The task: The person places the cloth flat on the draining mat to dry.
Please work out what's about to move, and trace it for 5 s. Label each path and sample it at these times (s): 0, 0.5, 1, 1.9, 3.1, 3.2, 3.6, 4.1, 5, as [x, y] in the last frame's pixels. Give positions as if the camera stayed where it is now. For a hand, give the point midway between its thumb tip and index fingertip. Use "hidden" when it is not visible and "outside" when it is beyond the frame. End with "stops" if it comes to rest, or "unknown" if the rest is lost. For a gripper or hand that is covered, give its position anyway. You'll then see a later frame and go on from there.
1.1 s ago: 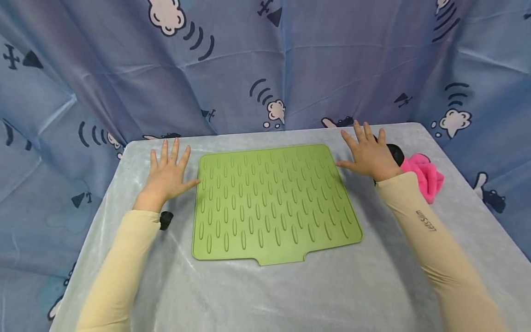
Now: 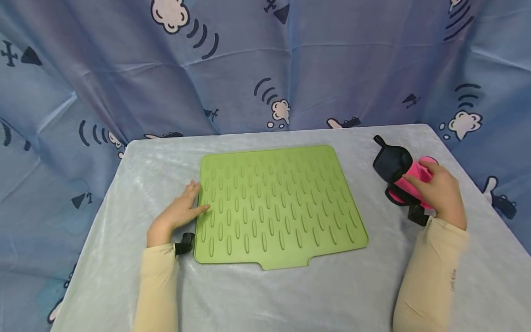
pink cloth with black backing: [410, 177] [405, 172] [407, 171] [404, 154] [343, 160] [337, 162] [306, 172] [282, 179] [279, 204]
right hand: [421, 167] [421, 178] [429, 176] [426, 153] [368, 154] [362, 157] [332, 168] [304, 174] [320, 182]

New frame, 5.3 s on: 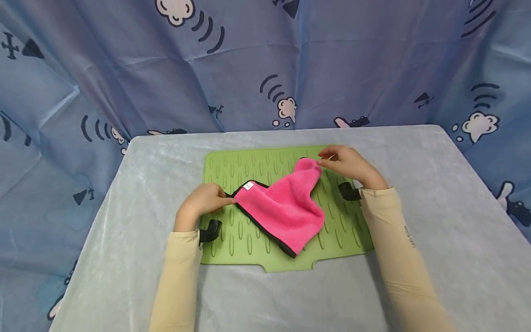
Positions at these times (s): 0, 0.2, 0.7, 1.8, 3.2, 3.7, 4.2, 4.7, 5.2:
pink cloth with black backing: [285, 206] [286, 205] [281, 204] [279, 184] [274, 182] stops
left hand: [239, 206] [248, 202] [239, 197] [238, 170] [233, 160] [247, 206] [253, 211] [254, 212] [253, 206]
right hand: [326, 159] [319, 160] [321, 168] [337, 163] [335, 171] [336, 189] [327, 190] stops

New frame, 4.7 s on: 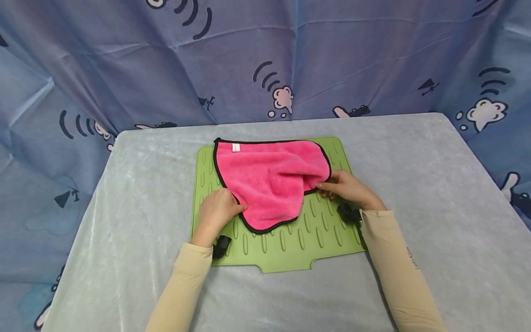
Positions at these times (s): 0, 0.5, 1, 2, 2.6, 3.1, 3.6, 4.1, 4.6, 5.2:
pink cloth with black backing: [268, 179] [269, 178] [270, 178] [270, 178] [273, 175] [277, 185] [277, 188] [277, 193] [275, 196] [273, 199]
left hand: [249, 210] [249, 205] [249, 187] [250, 194] [229, 180] [235, 211] [232, 213] [229, 218] [225, 229] [227, 232]
right hand: [325, 187] [325, 186] [325, 187] [325, 186] [344, 166] [342, 190] [346, 199] [348, 207] [349, 196] [348, 212]

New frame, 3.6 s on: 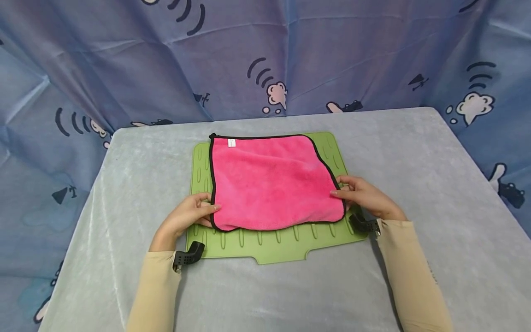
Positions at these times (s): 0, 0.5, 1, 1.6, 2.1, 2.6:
pink cloth with black backing: [272, 183] [272, 187] [270, 191] stops
left hand: [228, 208] [225, 212] [221, 223] [224, 226] [215, 226] [202, 200]
right hand: [339, 192] [341, 200] [342, 189] [341, 205] [344, 200] [360, 183]

